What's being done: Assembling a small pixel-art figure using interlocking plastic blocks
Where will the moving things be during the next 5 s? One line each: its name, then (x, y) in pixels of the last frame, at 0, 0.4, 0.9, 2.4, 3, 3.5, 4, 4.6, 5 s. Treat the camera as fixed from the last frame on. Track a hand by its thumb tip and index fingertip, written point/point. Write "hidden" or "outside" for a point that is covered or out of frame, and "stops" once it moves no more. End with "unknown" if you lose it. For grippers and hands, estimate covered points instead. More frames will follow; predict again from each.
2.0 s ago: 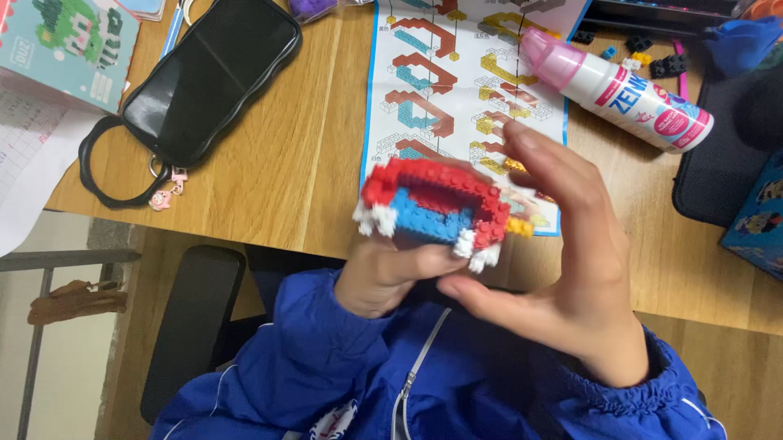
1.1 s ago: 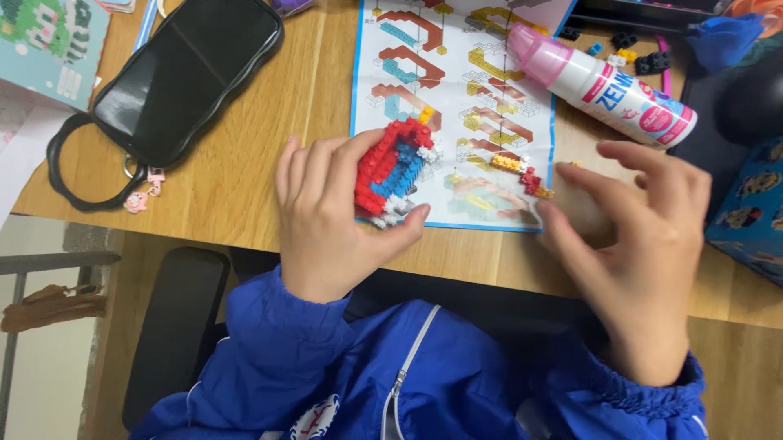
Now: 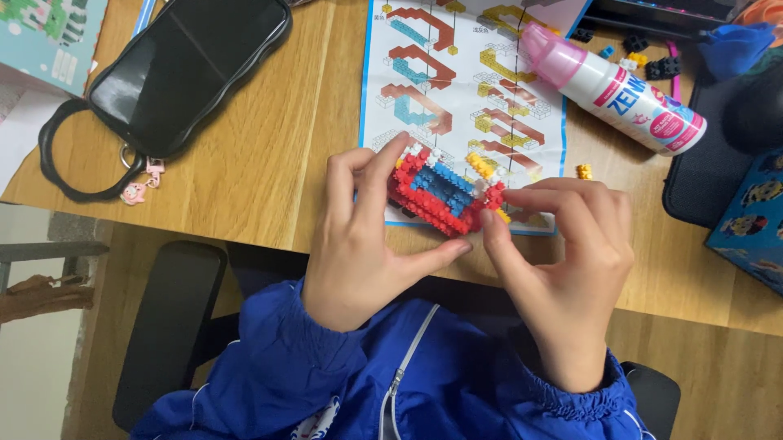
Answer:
red, blue and white block figure body: (438, 193) (432, 194) (431, 194) (439, 196) (443, 201) (457, 210) stops
small red, white and yellow block section: (492, 193) (476, 187) (470, 185) (517, 196) (536, 184) (544, 241) (528, 217) stops
small yellow block: (585, 172) (585, 172) (585, 172) (585, 172) (585, 172) (585, 172) (579, 167) (452, 187) (450, 187)
left hand: (467, 241)/(403, 140) (431, 235)/(393, 145) (428, 225)/(407, 149) (430, 218)/(412, 154) (426, 222)/(409, 160) (435, 239)/(416, 176) (431, 227)/(416, 160) (448, 238)/(442, 170) (448, 241)/(436, 168)
right hand: (488, 205)/(510, 203) (476, 200)/(491, 186) (473, 200)/(484, 185) (519, 213)/(547, 193) (533, 180)/(537, 182) (527, 227)/(533, 224) (588, 174)/(586, 164) (455, 194)/(457, 180) (456, 193)/(455, 179)

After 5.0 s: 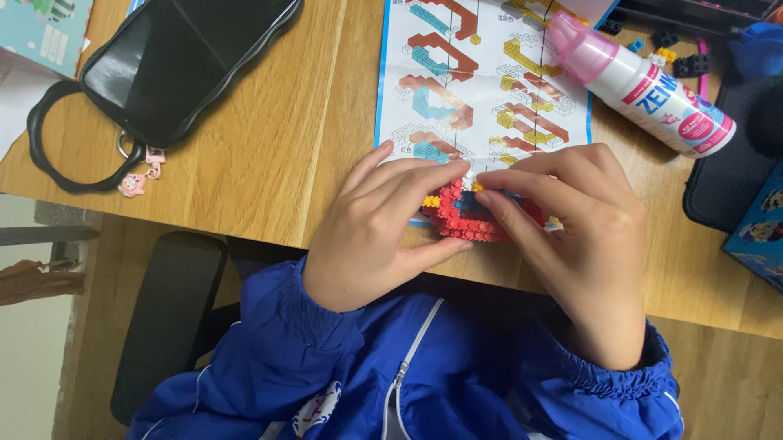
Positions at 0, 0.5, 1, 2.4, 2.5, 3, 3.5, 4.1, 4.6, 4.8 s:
small red, white and yellow block section: (554, 224) (554, 224) (554, 224) (554, 224) (554, 224) (610, 225) (585, 259) (592, 281) (621, 185) (573, 174)
small yellow block: hidden hidden hidden hidden hidden (557, 201) (533, 235) (519, 254) (486, 259) (461, 227)
tiny yellow block: hidden hidden hidden hidden hidden hidden hidden hidden (597, 172) (559, 170)
left hand: (468, 241)/(461, 166) (466, 237)/(462, 171) (466, 238)/(465, 172) (471, 241)/(476, 179) (471, 237)/(479, 187) (469, 236)/(477, 186) (532, 265)/(527, 203) (520, 268)/(522, 237) (489, 272)/(483, 244) (462, 235)/(458, 213)
right hand: (482, 193)/(481, 179) (478, 188)/(482, 179) (482, 190)/(486, 181) (616, 185)/(634, 165) (602, 214)/(618, 198) (564, 203)/(568, 193) (547, 241)/(555, 231) (534, 271)/(591, 261) (593, 176)/(623, 160) (559, 174)/(564, 153)

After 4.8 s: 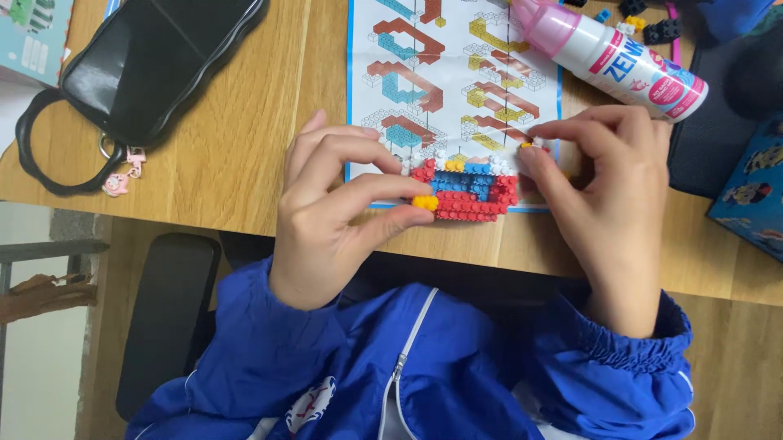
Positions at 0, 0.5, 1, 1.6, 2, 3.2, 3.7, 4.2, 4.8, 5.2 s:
red, blue and white block figure body: (465, 189) (465, 189) (465, 189) (465, 189) (465, 189) (465, 189) (464, 196) (472, 195) (489, 235) (487, 233)
small yellow block: (425, 203) (455, 202) (472, 168) (469, 164) (469, 162) (472, 161) (475, 174) (479, 189) (494, 269) (492, 265)
left hand: (426, 211)/(422, 190) (461, 208)/(458, 186) (448, 178)/(457, 153) (444, 162)/(459, 152) (443, 159)/(459, 149) (435, 157)/(458, 158) (438, 169)/(461, 167) (446, 189)/(451, 177) (470, 279)/(466, 194) (463, 271)/(460, 211)
right hand: (529, 150)/(533, 128) (470, 197)/(471, 194) (477, 171)/(482, 161) (481, 162)/(483, 156) (478, 162)/(484, 155) (475, 166)/(483, 153) (480, 172)/(500, 168) (504, 199)/(542, 122) (481, 278)/(524, 198) (488, 279)/(520, 198)

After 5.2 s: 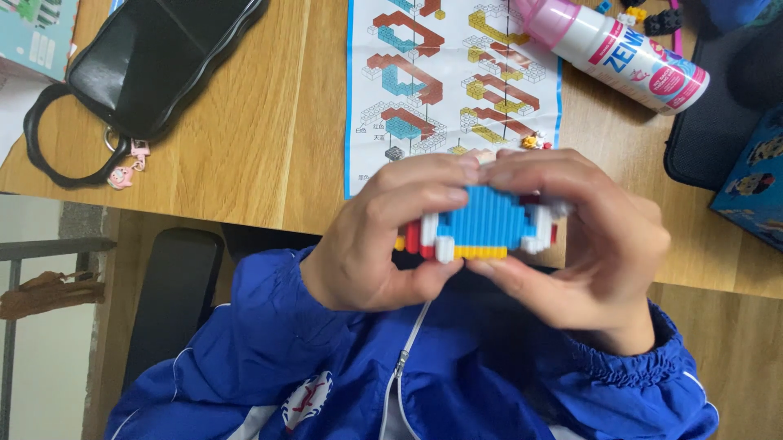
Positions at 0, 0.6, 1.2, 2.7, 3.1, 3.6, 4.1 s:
red, blue and white block figure body: (482, 222) (447, 147) stops
small red, white and yellow block section: (536, 143) (553, 156) (545, 139) hidden hidden (524, 123) (524, 123)
small yellow block: (486, 253) (449, 122) (450, 123) hidden hidden hidden hidden
tiny yellow block: (529, 142) (534, 142) (520, 129) (460, 125) (461, 127) (469, 120) (470, 118)
left hand: (458, 259)/(454, 199) (426, 127)/(420, 116) (455, 132)/(459, 115) (455, 132)/(447, 133) (456, 129)/(450, 127) (447, 128)/(455, 114) (446, 127)/(458, 112)
right hand: (483, 267)/(514, 187) (533, 154)/(539, 128) (527, 135)/(536, 112) (478, 141)/(489, 117) (466, 124)/(472, 119) (474, 120)/(476, 107) (478, 116)/(478, 110)

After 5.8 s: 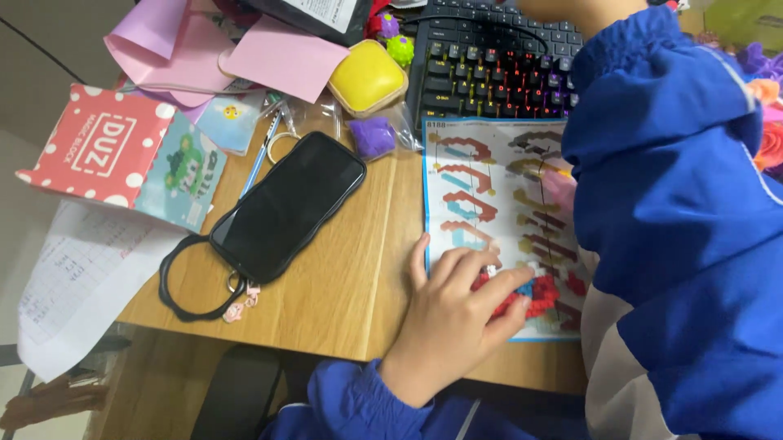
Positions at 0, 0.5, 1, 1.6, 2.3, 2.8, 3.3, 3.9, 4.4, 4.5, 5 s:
red, blue and white block figure body: (520, 293) (520, 294) (527, 308) (538, 337) (542, 344) (537, 343) (534, 341) (537, 342) (564, 360) (564, 360) (543, 340)
small red, white and yellow block section: (589, 315) (589, 315) (589, 315) (586, 318) (571, 322) (564, 316) (568, 319) (579, 320) (567, 344) (576, 361) (582, 330)
left hand: (520, 298)/(528, 277) (522, 302)/(532, 279) (522, 314)/(529, 285) (533, 340)/(535, 307) (526, 334)/(526, 313) (522, 328)/(524, 306) (531, 363)/(524, 294) (537, 359)/(535, 306) (558, 353)/(549, 344) (562, 363)/(551, 348) (530, 337)/(531, 303)

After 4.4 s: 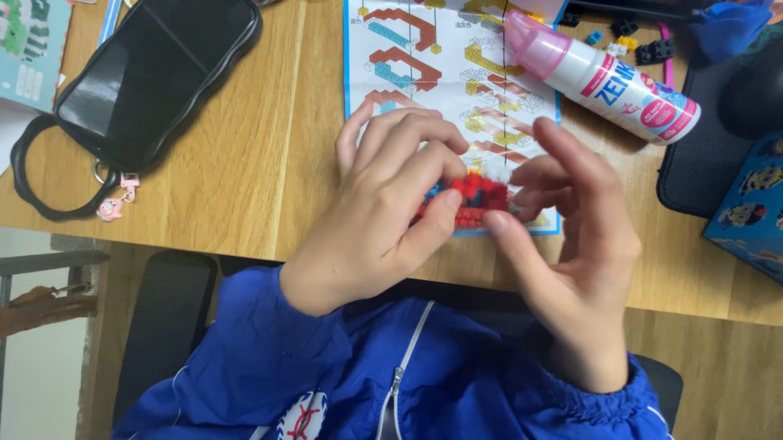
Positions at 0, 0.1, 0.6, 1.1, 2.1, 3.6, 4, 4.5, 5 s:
red, blue and white block figure body: (467, 205) (467, 205) (457, 194) (453, 196) (450, 196) (456, 158) (457, 165) stops
small red, white and yellow block section: (471, 186) (482, 206) (510, 185) (502, 188) (534, 189) (459, 221) (450, 224) (422, 236) (427, 240)
left hand: (457, 195)/(455, 191) (461, 206)/(458, 196) (441, 191)/(446, 151) (451, 240)/(448, 149) (451, 233)/(446, 148) (419, 172)/(445, 131) (432, 209)/(437, 159) (416, 241)/(412, 189) (430, 253)/(424, 230)
right hand: (484, 214)/(537, 137) (493, 214)/(512, 158) (507, 183)/(519, 172) (514, 201)/(513, 182) (548, 195)/(545, 172) (480, 207)/(495, 173) (470, 207)/(491, 166) (456, 264)/(468, 243) (495, 223)/(504, 217)

